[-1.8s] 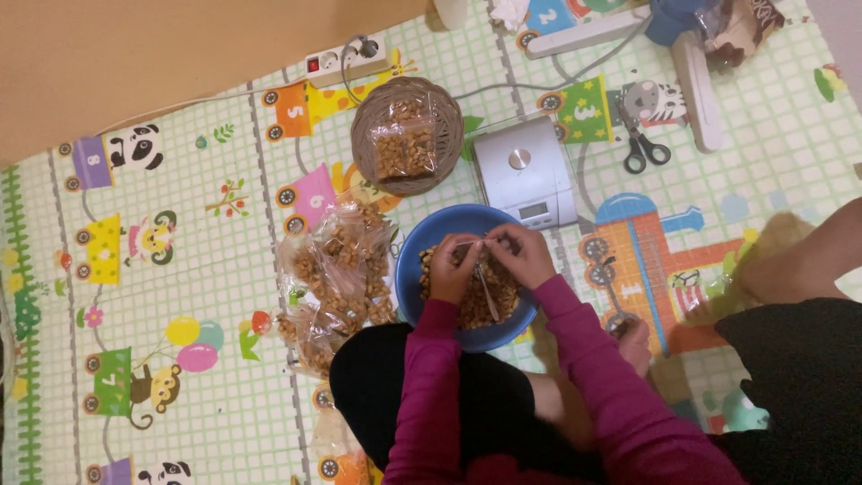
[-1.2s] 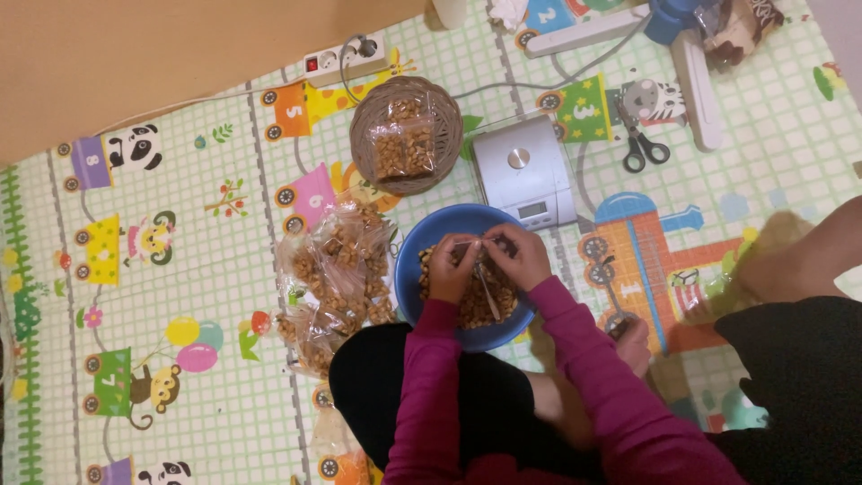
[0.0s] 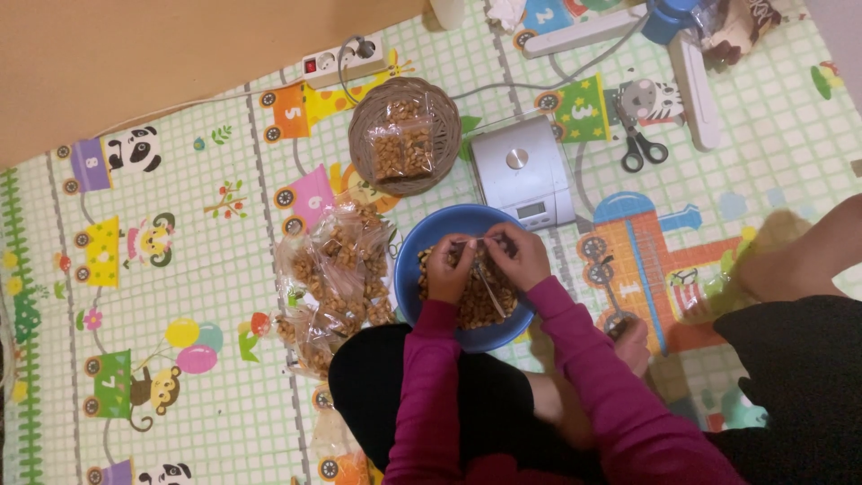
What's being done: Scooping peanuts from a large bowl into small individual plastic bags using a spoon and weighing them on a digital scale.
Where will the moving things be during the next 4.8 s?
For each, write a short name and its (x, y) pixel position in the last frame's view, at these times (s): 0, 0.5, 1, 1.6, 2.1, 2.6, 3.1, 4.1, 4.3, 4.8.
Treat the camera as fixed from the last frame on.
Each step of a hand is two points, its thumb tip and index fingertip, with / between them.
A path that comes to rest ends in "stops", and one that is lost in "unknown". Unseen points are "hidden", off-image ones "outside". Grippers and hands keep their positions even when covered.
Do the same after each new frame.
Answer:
left hand: (470, 238)/(474, 240) (457, 234)/(460, 233) (474, 241)/(479, 240) (476, 238)/(480, 241) (465, 237)/(469, 234) (464, 235)/(467, 236) (459, 234)/(464, 232) (487, 244)/(483, 244) (482, 241)/(479, 242) (466, 234)/(462, 229)

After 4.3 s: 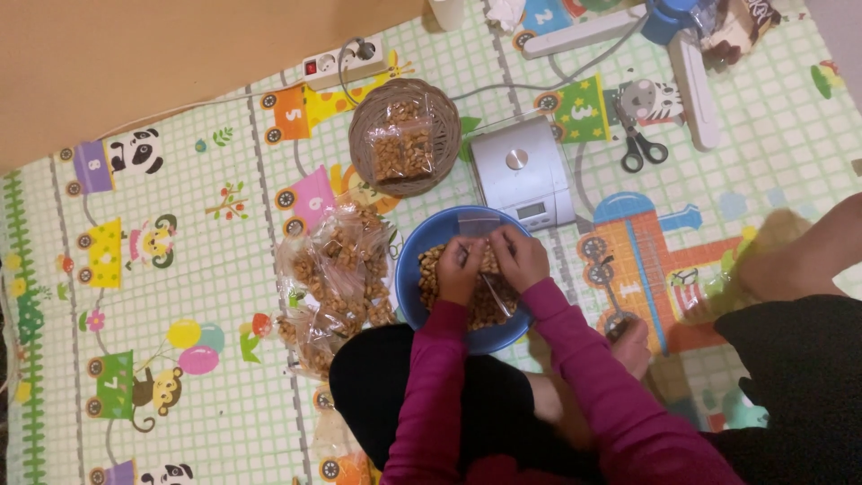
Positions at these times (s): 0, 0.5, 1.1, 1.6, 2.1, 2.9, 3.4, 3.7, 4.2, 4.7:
left hand: (483, 242)/(480, 243) (466, 235)/(463, 230) (476, 243)/(469, 233) (485, 257)/(474, 233) (491, 257)/(473, 233) (490, 253)/(469, 227) (484, 250)/(466, 229) (486, 248)/(467, 224) (480, 246)/(459, 224) (484, 249)/(467, 229)
right hand: (492, 237)/(492, 241) (486, 241)/(493, 242) (501, 231)/(502, 221) (498, 229)/(498, 213) (497, 249)/(497, 226) (496, 247)/(497, 228) (493, 249)/(491, 246) (492, 249)/(493, 247) (499, 239)/(496, 232) (492, 241)/(490, 234)

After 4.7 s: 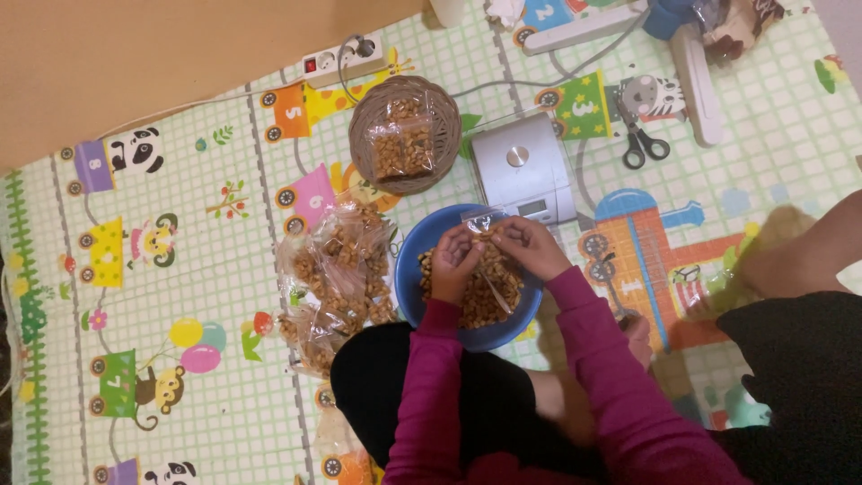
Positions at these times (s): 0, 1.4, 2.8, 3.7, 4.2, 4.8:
small clear bag of peanuts: (482, 232) (481, 235) (490, 230) (486, 239) (432, 173) (388, 96)
left hand: (485, 245)/(468, 226) (482, 240)/(475, 230) (483, 244)/(477, 233) (471, 240)/(467, 223) (418, 178)/(412, 169) (393, 92)/(373, 81)
right hand: (493, 237)/(491, 231) (485, 247)/(491, 244) (492, 232)/(494, 224) (505, 223)/(508, 220) (511, 223)/(511, 222) (503, 227)/(504, 223)

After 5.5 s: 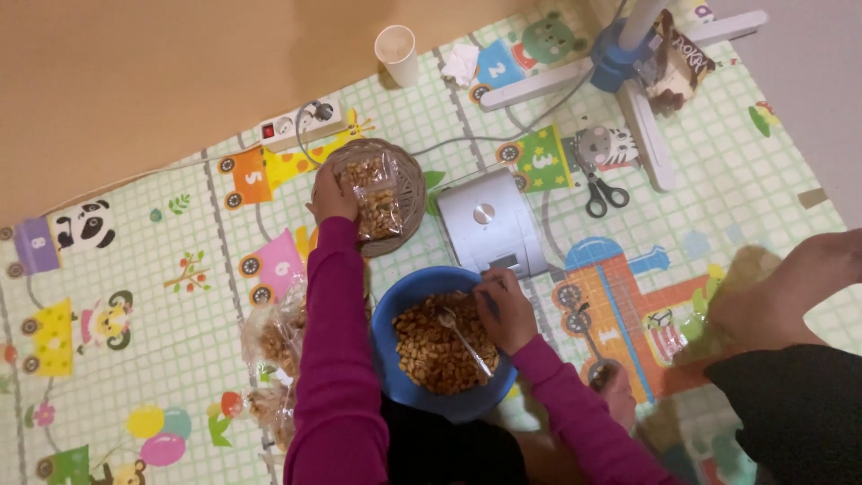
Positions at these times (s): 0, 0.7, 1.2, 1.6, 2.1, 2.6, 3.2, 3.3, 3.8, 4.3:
small clear bag of peanuts: (361, 174) (354, 227) stops
small clear bag of peanuts: hidden hidden hidden (312, 333) (317, 339) (429, 328) (430, 315) (423, 320) (434, 315) (435, 314)
left hand: (342, 176)/(332, 156) (323, 333)/(302, 323) (331, 329)/(321, 324) (330, 325)/(323, 327) (324, 325)/(318, 322) (435, 338)/(417, 317) (419, 316)/(415, 305) (396, 311)/(426, 313) (419, 317)/(419, 305) (417, 312)/(419, 311)
right hand: (475, 295)/(474, 292) (476, 299)/(476, 297) (475, 302)/(477, 300) (476, 300)/(475, 301) (477, 300)/(476, 299) (455, 296)/(448, 305) (444, 314)/(442, 309) (439, 331)/(431, 325) (462, 300)/(442, 286) (456, 305)/(452, 306)

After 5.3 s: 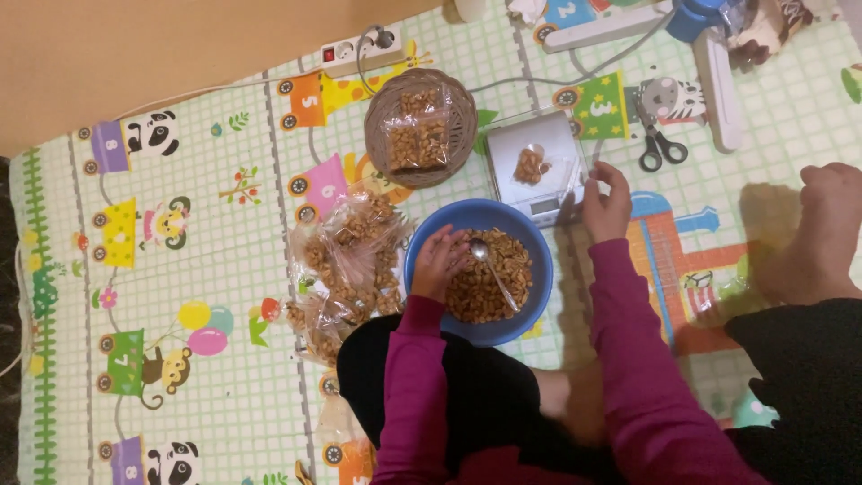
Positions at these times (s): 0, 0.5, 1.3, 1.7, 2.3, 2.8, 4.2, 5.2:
small clear bag of peanuts: (537, 167) (537, 167) (537, 167) (537, 167) (537, 167) (537, 167) (469, 242) (412, 235)
left hand: (446, 235)/(448, 227) (443, 235)/(445, 226) (418, 228)/(447, 222) (414, 228)/(446, 222) (415, 226)/(447, 221) (419, 227)/(446, 222) (485, 246)/(472, 219) (421, 227)/(414, 210)
right hand: (587, 182)/(595, 163) (637, 201)/(637, 188) (619, 199)/(623, 193) (620, 203)/(620, 194) (600, 198)/(594, 198) (569, 192)/(573, 194) (489, 234)/(481, 224) (504, 284)/(514, 284)

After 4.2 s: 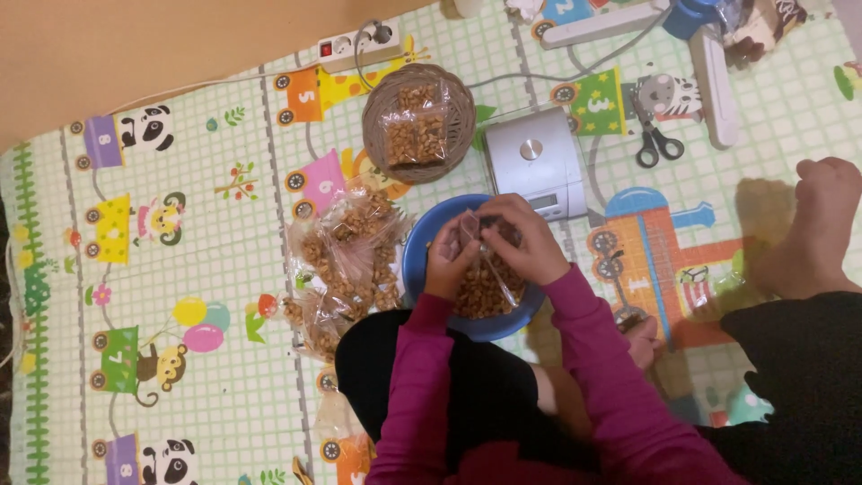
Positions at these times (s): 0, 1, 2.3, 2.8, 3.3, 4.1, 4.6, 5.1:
small clear bag of peanuts: (465, 237) (408, 231) (406, 231) (420, 233) (443, 237) (408, 233) stops
metal spoon: (501, 279) (488, 259) (483, 237) (481, 223) (496, 204) (484, 223) (474, 238) (473, 232)
left hand: (481, 241)/(468, 214) (417, 223)/(410, 206) (418, 221)/(411, 206) (436, 224)/(424, 210) (469, 234)/(450, 213) (425, 221)/(409, 204) (426, 224)/(412, 208) (429, 222)/(416, 207)
right hand: (485, 229)/(477, 219) (500, 280)/(511, 279) (493, 230)/(479, 229) (524, 209)/(505, 213) (543, 189)/(521, 191) (519, 207)/(502, 209) (487, 234)/(473, 233) (502, 224)/(487, 223)

